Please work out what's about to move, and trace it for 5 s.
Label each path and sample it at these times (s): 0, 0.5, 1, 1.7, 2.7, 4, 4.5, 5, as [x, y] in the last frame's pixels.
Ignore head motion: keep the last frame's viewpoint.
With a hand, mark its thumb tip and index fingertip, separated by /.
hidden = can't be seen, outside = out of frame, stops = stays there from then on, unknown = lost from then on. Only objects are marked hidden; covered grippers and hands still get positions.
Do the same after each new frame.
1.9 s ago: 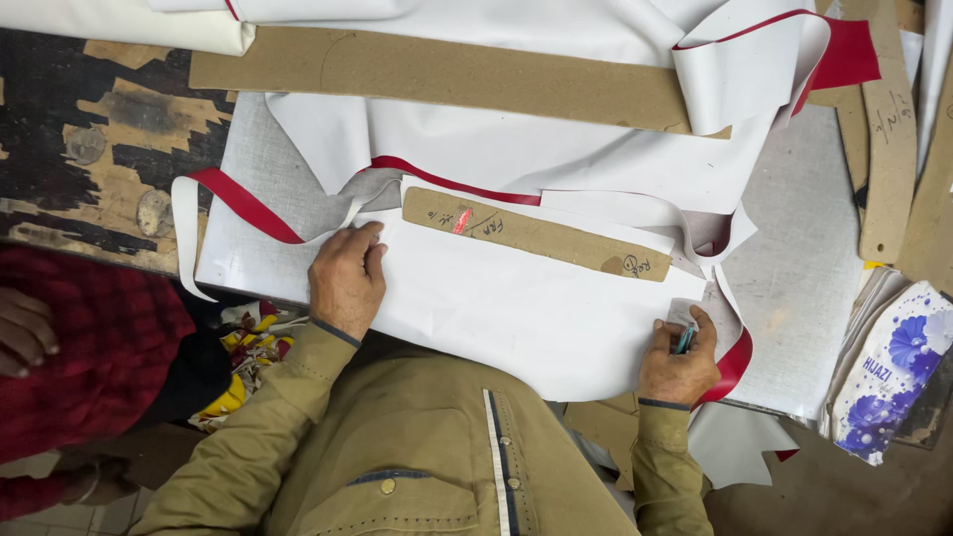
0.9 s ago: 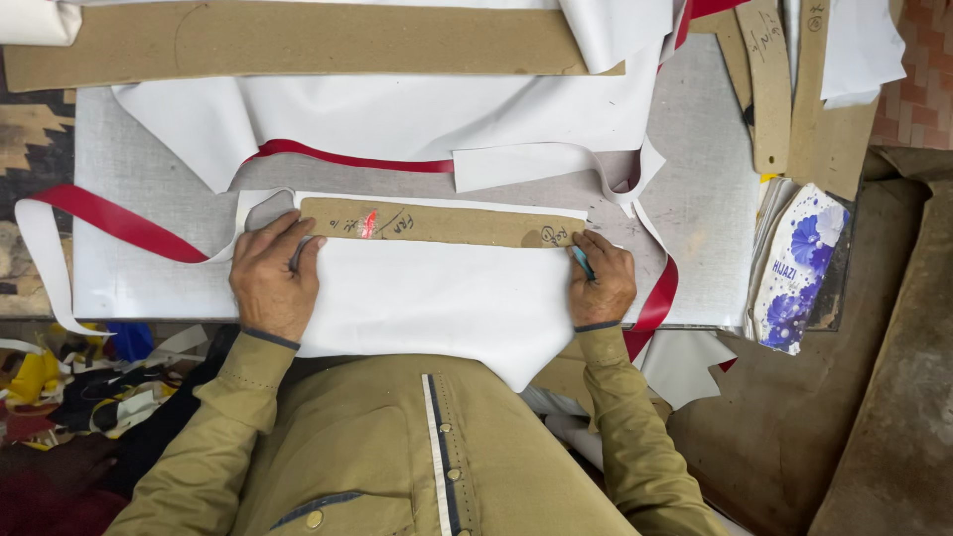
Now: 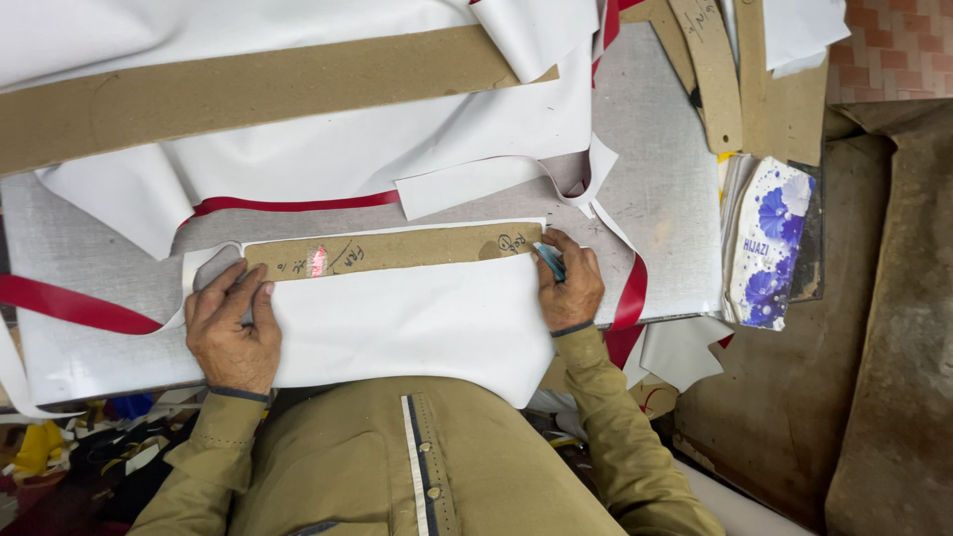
short cardboard template with red sticker: [395, 249] [389, 252] [388, 255] [416, 267] [416, 267] [416, 267] [416, 267] [380, 275]
teal-handled cutting knife: [549, 262] [549, 245] [547, 284] hidden hidden [241, 209] [348, 236] [445, 260]
long red and white leather trimming: [45, 301] [45, 301] [45, 301] [45, 301] [45, 301] [45, 301] [51, 323] [46, 313]
left hand: [267, 287]/[260, 272] [491, 257]/[522, 231] [497, 260]/[528, 232] [307, 254]/[340, 258] [374, 262]/[393, 266] [352, 333]/[360, 300] [355, 329]/[358, 299] [317, 306]/[328, 273]
right hand: [535, 256]/[550, 232] [545, 248]/[551, 216] [546, 280]/[546, 254] [343, 312]/[313, 302] [430, 283]/[407, 275] [262, 284]/[236, 301] [259, 229]/[229, 250] [434, 288]/[436, 246]

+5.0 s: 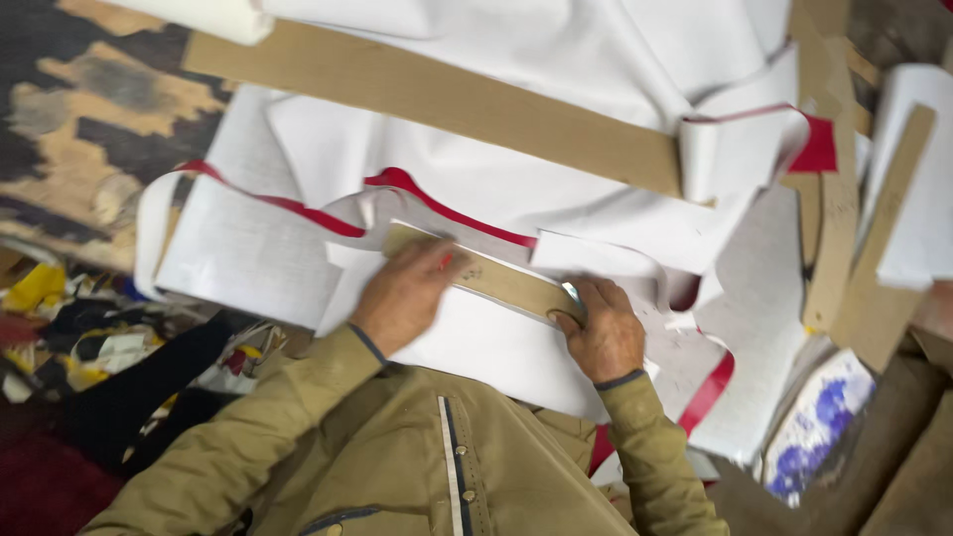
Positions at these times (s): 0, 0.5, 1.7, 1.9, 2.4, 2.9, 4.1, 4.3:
short cardboard template with red sticker: [488, 277] [497, 276] [805, 240] [805, 240] [794, 228] [896, 209] [564, 286] [559, 284]
teal-handled cutting knife: [572, 293] [590, 315] [657, 349] [703, 317] [790, 271] [811, 321] [668, 363] [705, 378]
wide white leather piece: [476, 339] [476, 339] [498, 320] [524, 325] [536, 315] [545, 338] stops
white leather strip with red backing: hidden [497, 261] [737, 253] stops
left hand: [444, 283]/[467, 258] [433, 269]/[428, 238] [414, 244]/[403, 229] [420, 237]/[405, 219] [447, 281]/[442, 245] [449, 288]/[435, 222] [480, 274]/[490, 250] [548, 315]/[566, 307]
right hand: [550, 313]/[570, 278] [576, 319]/[592, 304] [626, 344]/[650, 339] [664, 319]/[704, 308] [755, 265]/[779, 266] [822, 289]/[824, 292] [668, 347]/[690, 337] [678, 378]/[698, 354]

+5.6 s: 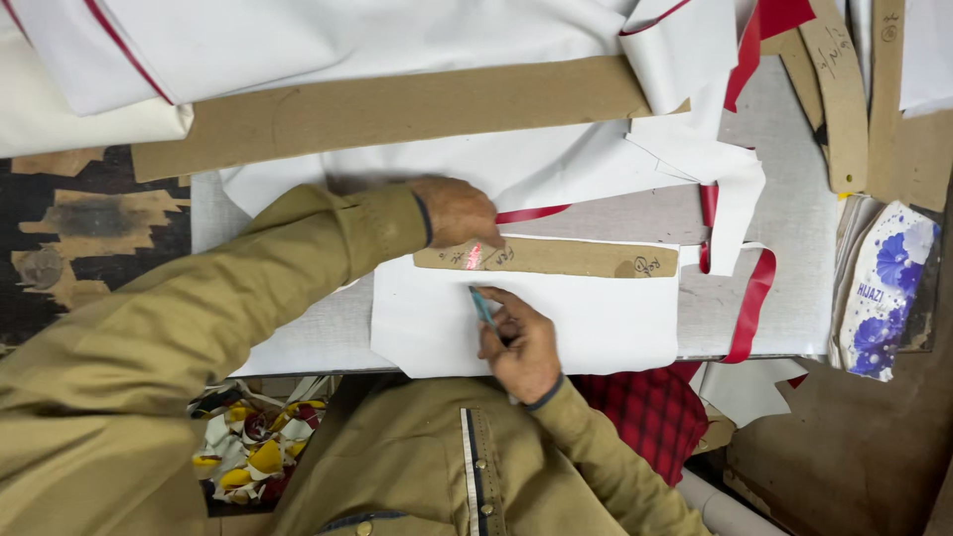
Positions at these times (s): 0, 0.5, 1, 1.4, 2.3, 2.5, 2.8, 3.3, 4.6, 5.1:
short cardboard template with red sticker: [545, 256] [545, 256] [545, 256] [545, 256] [545, 256] [562, 255] [531, 260] [798, 113] [771, 124] [771, 124]
teal-handled cutting knife: [484, 310] [405, 255] hidden hidden [720, 256] [689, 257] [586, 258] [847, 155] [654, 211] [697, 248]
wide white leather piece: [554, 316] [554, 316] [554, 316] [554, 316] [554, 316] [554, 316] [554, 316] [543, 325] [542, 173] [502, 205]
white leather strip with red backing: hidden hidden hidden hidden hidden hidden hidden [747, 144] [744, 110] [744, 110]
left hand: [475, 244]/[496, 248] [435, 242]/[498, 249] [439, 234]/[507, 244] [490, 244]/[505, 234] [479, 240]/[521, 250] [472, 245]/[510, 234] [467, 294]/[444, 228] [462, 302]/[449, 272] [457, 205]/[417, 163] [347, 209]/[338, 209]
right hand: [488, 331]/[482, 294] [397, 257]/[407, 231] [450, 293]/[430, 265] [450, 277]/[420, 261] [739, 283]/[720, 274] [688, 266]/[681, 250] [579, 289]/[588, 253] [797, 173]/[830, 135] [637, 211]/[650, 191] [668, 236]/[676, 225]

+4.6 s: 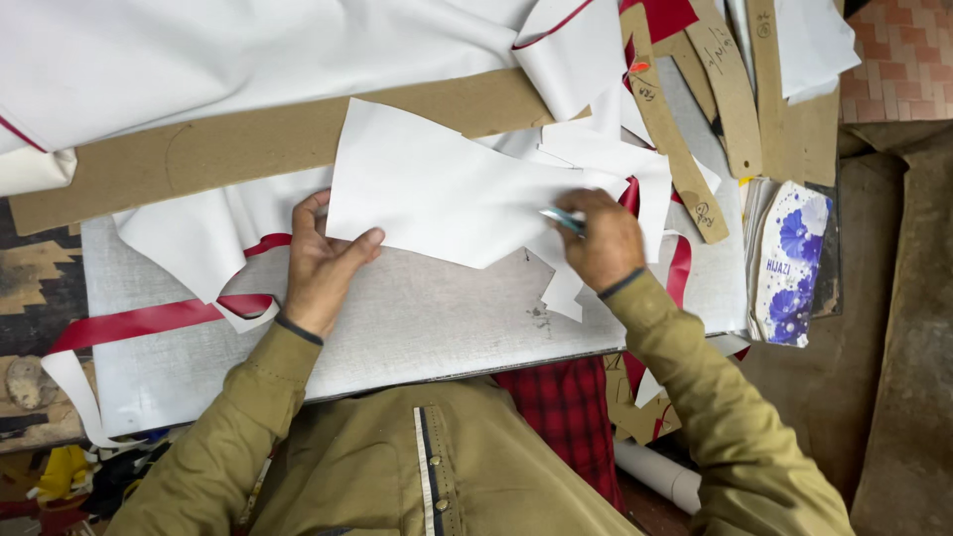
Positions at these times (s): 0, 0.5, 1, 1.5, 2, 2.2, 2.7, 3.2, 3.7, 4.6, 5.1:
short cardboard template with red sticker: [666, 131] [666, 131] [666, 131] [666, 131] [668, 109] [711, 90] [413, 293] [405, 315] [420, 315] [429, 324] [430, 327]
teal-handled cutting knife: [566, 220] [611, 251] [544, 262] [591, 280] [706, 172] [762, 176] [507, 295] [487, 293] [529, 233] [576, 326] [583, 317]
wide white leather piece: [454, 194] [418, 228] [385, 271] [416, 296] [416, 298] [416, 298] [416, 298] [416, 298] [415, 290] [425, 282] [425, 282]
long red and white leather trimming: [127, 323] [127, 323] [127, 323] [127, 323] [127, 323] [127, 323] [127, 323] [127, 269] [62, 303] stops
white leather strip with red backing: [637, 119] [637, 119] [637, 119] [637, 119] [637, 119] [670, 129] [629, 151] stops
left hand: [373, 231]/[332, 192] [257, 245]/[248, 247] [290, 315]/[268, 295] [308, 335]/[293, 305] [330, 346]/[324, 323] [324, 347]/[315, 322] [306, 362]/[277, 304] [96, 285]/[90, 277] [277, 292]/[269, 276] [316, 382]/[316, 332] [314, 378]/[316, 342]
right hand: [551, 221]/[560, 202] [586, 242]/[590, 231] [522, 262]/[557, 225] [575, 284]/[593, 251] [683, 185]/[709, 170] [743, 183]/[754, 172] [495, 304]/[478, 284] [474, 306]/[460, 291] [507, 254]/[519, 230] [556, 328]/[554, 298] [559, 328]/[560, 306]

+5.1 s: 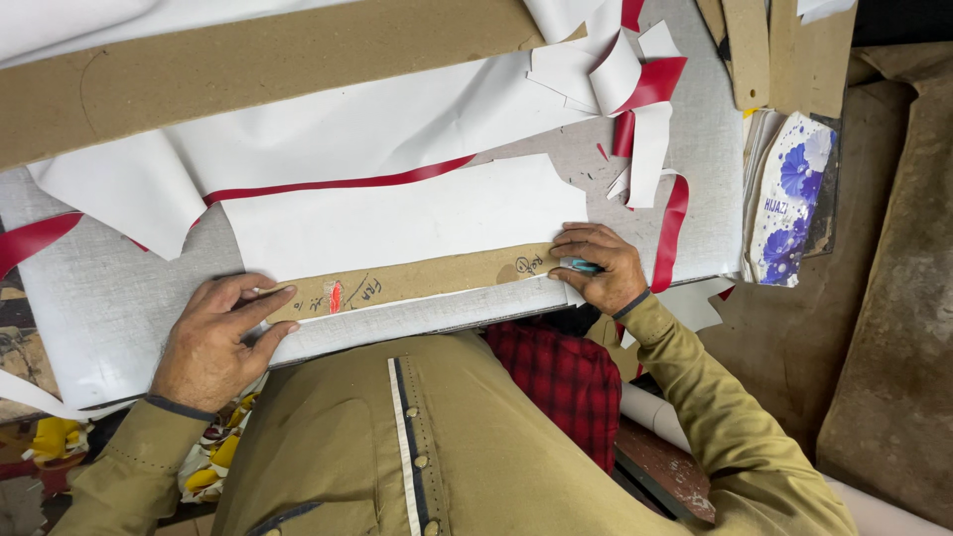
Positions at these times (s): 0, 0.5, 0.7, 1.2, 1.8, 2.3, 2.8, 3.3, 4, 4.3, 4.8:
short cardboard template with red sticker: [417, 278] [420, 283] [411, 283] [408, 278] [408, 278] [408, 278] [408, 278] [408, 278] [408, 278] [412, 285] [295, 322]
teal-handled cutting knife: [578, 265] [577, 266] [556, 232] hidden hidden hidden [597, 267] [568, 259] [620, 326] [550, 242] [467, 276]
white leather strip with red backing: hidden hidden hidden hidden hidden hidden hidden hidden hidden [464, 260] [400, 281]
small white leather offcut: hidden hidden hidden hidden hidden hidden [610, 247] [610, 247] [630, 329] hidden hidden
left hand: [294, 333]/[293, 295] [290, 329]/[286, 294] [302, 341]/[307, 315] [326, 354]/[310, 317] [327, 342]/[314, 312] [407, 330]/[419, 282] [481, 286]/[511, 262] [520, 270]/[544, 249] [500, 272]/[530, 253] [370, 301]/[407, 270] [273, 333]/[286, 316]
right hand: [552, 278]/[554, 254] [553, 276]/[556, 252] [543, 254]/[549, 220] [296, 289]/[261, 271] [412, 269]/[390, 257] [531, 259]/[511, 245] [592, 279]/[593, 256] [565, 264]/[572, 239] [622, 323]/[602, 308] [530, 257]/[530, 235] [446, 295]/[447, 265]

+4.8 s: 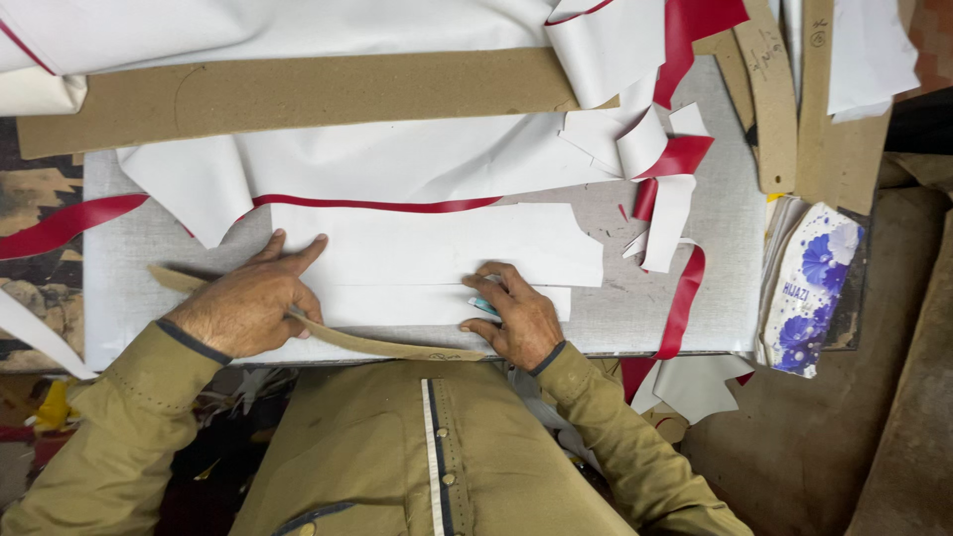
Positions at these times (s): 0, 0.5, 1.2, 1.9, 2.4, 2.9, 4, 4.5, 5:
short cardboard template with red sticker: [320, 331] [301, 334] [407, 317] [429, 278] [436, 268] stops
teal-handled cutting knife: [487, 308] [761, 284] [631, 295] [581, 295] [589, 288] [584, 299] [577, 287] stops
white leather strip with red backing: [424, 305] [661, 275] [682, 206] stops
left hand: [300, 338]/[313, 324] [294, 339]/[303, 335] [373, 325]/[414, 298] [313, 303]/[306, 256] [309, 296]/[301, 262] [315, 305]/[300, 273] [312, 304]/[300, 282] [315, 303]/[300, 278] [319, 303]/[304, 279]
right hand: [465, 324]/[470, 296] [697, 282]/[704, 273] [589, 290]/[597, 289] [551, 290]/[557, 257] [553, 290]/[592, 245] [558, 299]/[576, 262] [554, 285]/[566, 265] [538, 294]/[566, 264] [543, 295]/[569, 267]

